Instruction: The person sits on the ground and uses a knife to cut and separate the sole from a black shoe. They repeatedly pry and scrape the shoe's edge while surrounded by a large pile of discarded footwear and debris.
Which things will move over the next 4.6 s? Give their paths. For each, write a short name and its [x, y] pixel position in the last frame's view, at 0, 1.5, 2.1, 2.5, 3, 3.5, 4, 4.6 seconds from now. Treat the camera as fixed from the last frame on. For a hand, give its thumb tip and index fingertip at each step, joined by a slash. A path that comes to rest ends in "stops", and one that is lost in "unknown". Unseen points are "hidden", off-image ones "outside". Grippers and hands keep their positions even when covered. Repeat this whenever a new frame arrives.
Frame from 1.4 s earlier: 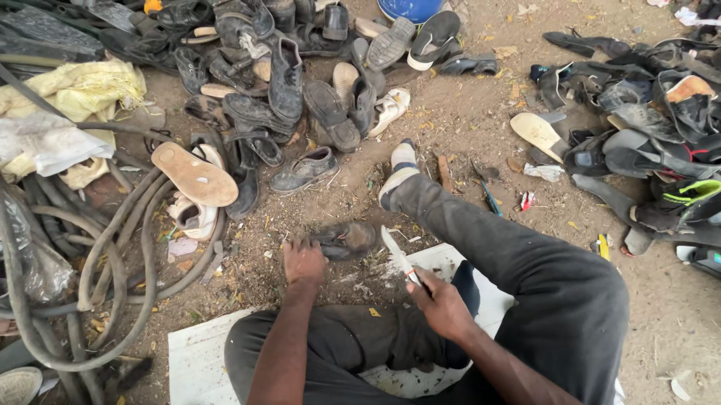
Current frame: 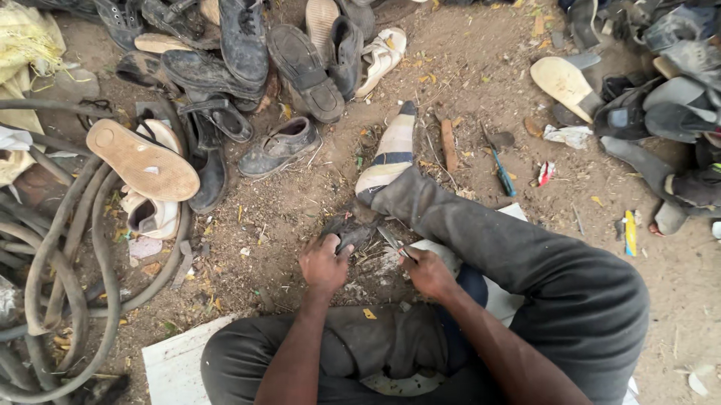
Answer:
knife with orange handle: [397, 246] [372, 291] [399, 311] [391, 299] [383, 320] [391, 308] [402, 268] [397, 264]
worn black-brown shoe: [349, 234] [362, 242] [383, 252] [389, 255] [385, 248] [383, 246] [338, 232] [332, 236]
left hand: [351, 247]/[337, 246] [365, 246]/[354, 251] [381, 244]/[370, 252] [377, 235]/[374, 241] [378, 232]/[383, 236] [385, 286]/[372, 266] [393, 234]/[377, 238] [373, 207]/[369, 218]
right hand: [398, 255]/[398, 245] [370, 320]/[375, 305] [391, 323]/[393, 307] [383, 328]/[382, 317] [378, 315]/[377, 308] [389, 323]/[394, 311] [402, 276]/[405, 272] [391, 277]/[392, 268]

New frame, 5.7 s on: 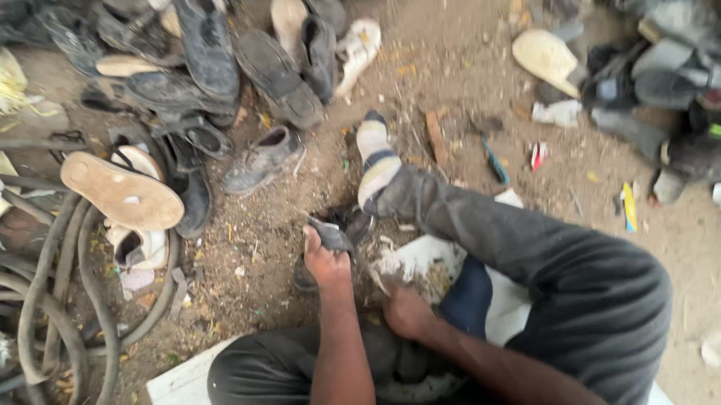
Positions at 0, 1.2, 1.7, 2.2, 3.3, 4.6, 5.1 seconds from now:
knife with orange handle: [379, 281] [367, 284] [350, 279] [368, 296] [373, 270] [333, 256] [368, 267]
worn black-brown shoe: [330, 240] [332, 224] [328, 223] [344, 222] [313, 239] [287, 302] [310, 321]
left hand: [306, 226]/[320, 224] [326, 221]/[321, 228] [318, 216]/[315, 215] [359, 246]/[330, 236] [334, 241]/[327, 243] [311, 314]/[290, 296] [336, 329]/[317, 312]
right hand: [375, 286]/[376, 266] [368, 292]/[370, 277] [358, 310]/[359, 308] [363, 307]/[368, 298] [376, 289]/[375, 279] [348, 269]/[341, 253] [358, 289]/[341, 269]

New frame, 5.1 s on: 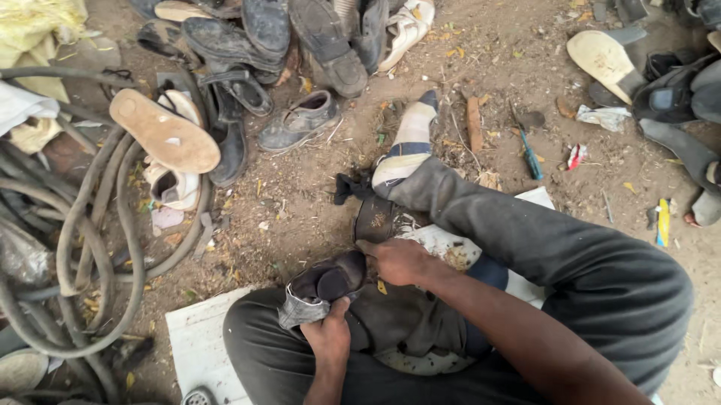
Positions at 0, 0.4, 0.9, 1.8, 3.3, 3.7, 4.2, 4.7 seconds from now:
knife with orange handle: [386, 246] [418, 260] [412, 247] [382, 251] [391, 247] [397, 226] [400, 238] [389, 236]
worn black-brown shoe: [323, 287] [285, 262] hidden hidden hidden hidden hidden hidden
gray lace-up shoe with red lining: [299, 121] [299, 121] [299, 121] [299, 121] [294, 130] [337, 202] [356, 192] [359, 201]
dark gray insole: [374, 216] [374, 216] [372, 169] [283, 151] hidden hidden hidden hidden
left hand: [348, 298]/[331, 279] [313, 263]/[291, 251] [375, 209]/[350, 183] [341, 153]/[326, 146] [346, 108]/[328, 97] [337, 231]/[321, 223] [363, 214]/[355, 203] [361, 228]/[362, 219]
right hand: [374, 264]/[360, 243] [437, 288]/[430, 265] [413, 256]/[411, 246] [386, 270]/[387, 256] [396, 261]/[398, 245] [398, 245]/[400, 232] [409, 256]/[412, 236] [399, 247]/[388, 227]

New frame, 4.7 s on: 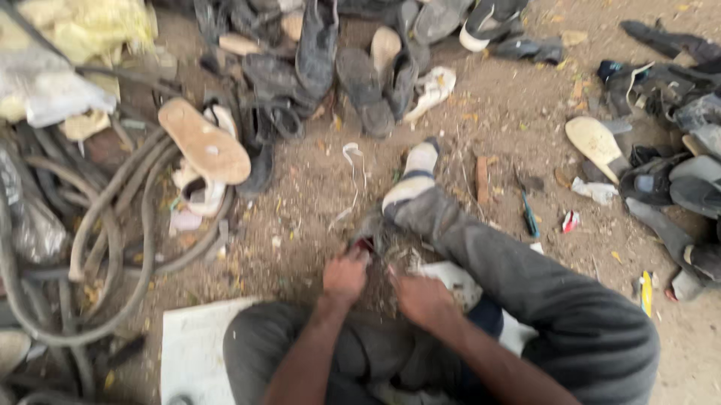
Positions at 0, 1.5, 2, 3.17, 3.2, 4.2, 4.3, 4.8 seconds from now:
knife with orange handle: [391, 273] [381, 285] [377, 289] [392, 301] [391, 296] [398, 295] [399, 294] [381, 285]
gray lace-up shoe with red lining: [365, 236] [365, 242] [362, 242] [392, 254] [392, 254] [353, 267] [356, 266] [358, 259]
left hand: [363, 263]/[364, 254] [358, 279]/[363, 267] [353, 267]/[352, 262] [388, 264]/[391, 259] [388, 263]/[390, 259] [386, 252]/[379, 247] [387, 251]/[379, 245] [375, 234]/[373, 239]
right hand: [399, 286]/[390, 265] [386, 292]/[393, 297] [378, 296]/[384, 285] [387, 312]/[390, 307] [388, 308]/[390, 303] [400, 304]/[402, 293] [396, 302]/[398, 299] [377, 300]/[378, 298]

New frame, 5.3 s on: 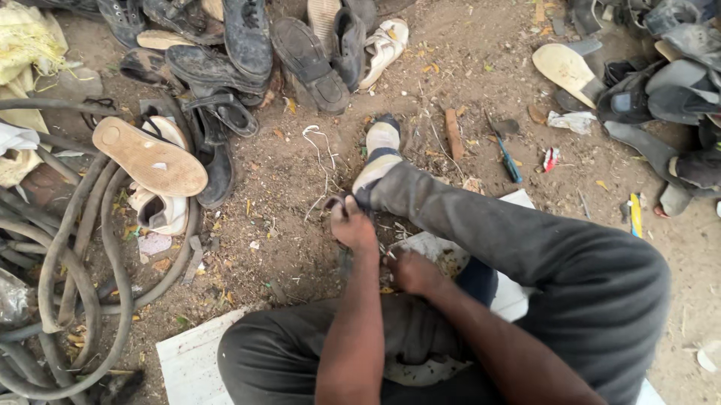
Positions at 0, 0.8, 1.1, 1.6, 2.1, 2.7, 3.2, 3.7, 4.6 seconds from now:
knife with orange handle: [390, 254] [385, 291] [374, 292] [369, 306] [365, 228] [356, 233] [354, 246] [351, 261] [380, 275]
gray lace-up shoe with red lining: [347, 234] [356, 240] [354, 238] [349, 233] [321, 232] [327, 243] [323, 286] [308, 312] [339, 366]
left hand: [350, 195]/[347, 198] [366, 233]/[366, 231] [356, 219]/[355, 225] [326, 216]/[333, 205] [332, 228]/[315, 198] [345, 233]/[336, 231] [340, 251]/[332, 251] [348, 295]/[340, 286] [352, 361]/[351, 361]
right hand: [384, 264]/[391, 258] [384, 305]/[386, 296] [381, 323]/[381, 315] [363, 307]/[360, 314] [371, 252]/[370, 231] [362, 264]/[363, 255] [371, 268]/[369, 266] [379, 281]/[375, 275] [403, 297]/[390, 272]

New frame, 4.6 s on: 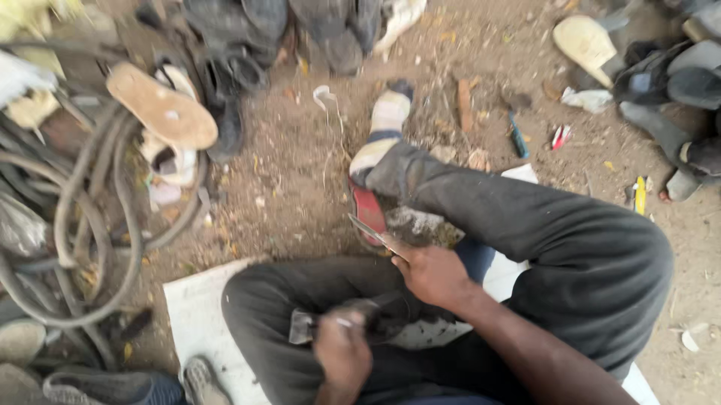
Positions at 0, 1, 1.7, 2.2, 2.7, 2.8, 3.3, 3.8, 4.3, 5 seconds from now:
knife with orange handle: [381, 240] [375, 243] [389, 227] [391, 262] [393, 225] [397, 216] [399, 220] [371, 205] [373, 238] [353, 245]
black leather shoe: [224, 121] [224, 121] [224, 121] [217, 117] [316, 196] [319, 199] [331, 204] [334, 201] [337, 203] [340, 196]
red insole: [367, 213] [302, 157] [674, 167] stops
gray shoe sole: [365, 218] [365, 218] [258, 277] hidden hidden hidden hidden hidden hidden hidden
left hand: [348, 319]/[347, 320] [323, 184]/[325, 185] [240, 275]/[233, 273] [252, 132]/[231, 123] [350, 186]/[336, 193] [363, 200]/[329, 194] [351, 208]/[346, 202] [353, 213]/[351, 209] [352, 218]/[350, 214] [347, 209]/[345, 205]
right hand: [401, 263]/[391, 238] [384, 255]/[379, 240] [400, 249]/[398, 225] [404, 275]/[400, 260] [409, 251]/[408, 233] [407, 238]/[405, 215] [407, 244]/[406, 220] [376, 223]/[373, 198] [378, 243]/[381, 232] [354, 249]/[355, 256]

